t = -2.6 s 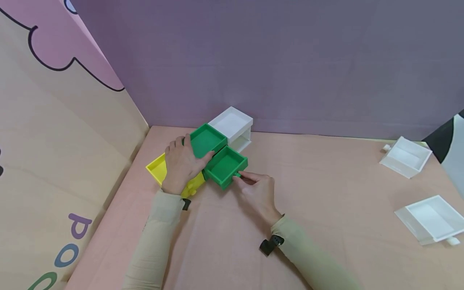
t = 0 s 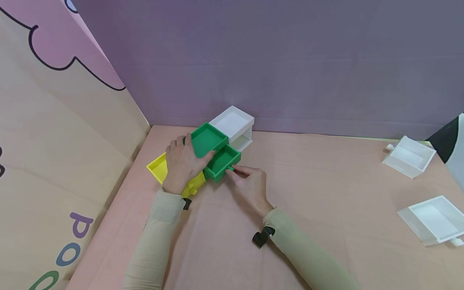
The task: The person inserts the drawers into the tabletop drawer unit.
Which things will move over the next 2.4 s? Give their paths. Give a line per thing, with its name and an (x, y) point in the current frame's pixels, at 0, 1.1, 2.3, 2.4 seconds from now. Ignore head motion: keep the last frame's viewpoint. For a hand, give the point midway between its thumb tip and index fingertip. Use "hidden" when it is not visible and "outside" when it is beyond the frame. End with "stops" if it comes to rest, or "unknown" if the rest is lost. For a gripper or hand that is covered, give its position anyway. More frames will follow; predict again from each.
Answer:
right hand: (238, 168) (233, 163) (228, 159) (227, 159)

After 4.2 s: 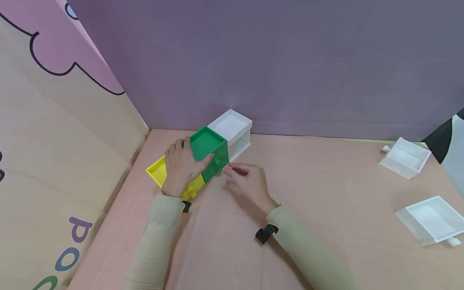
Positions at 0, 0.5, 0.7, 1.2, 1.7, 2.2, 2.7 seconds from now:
left hand: (210, 147) (211, 147) (213, 146) (226, 138) (231, 133) stops
right hand: (235, 166) (261, 169) (271, 172) (296, 180) (325, 186) (358, 193) (400, 197)

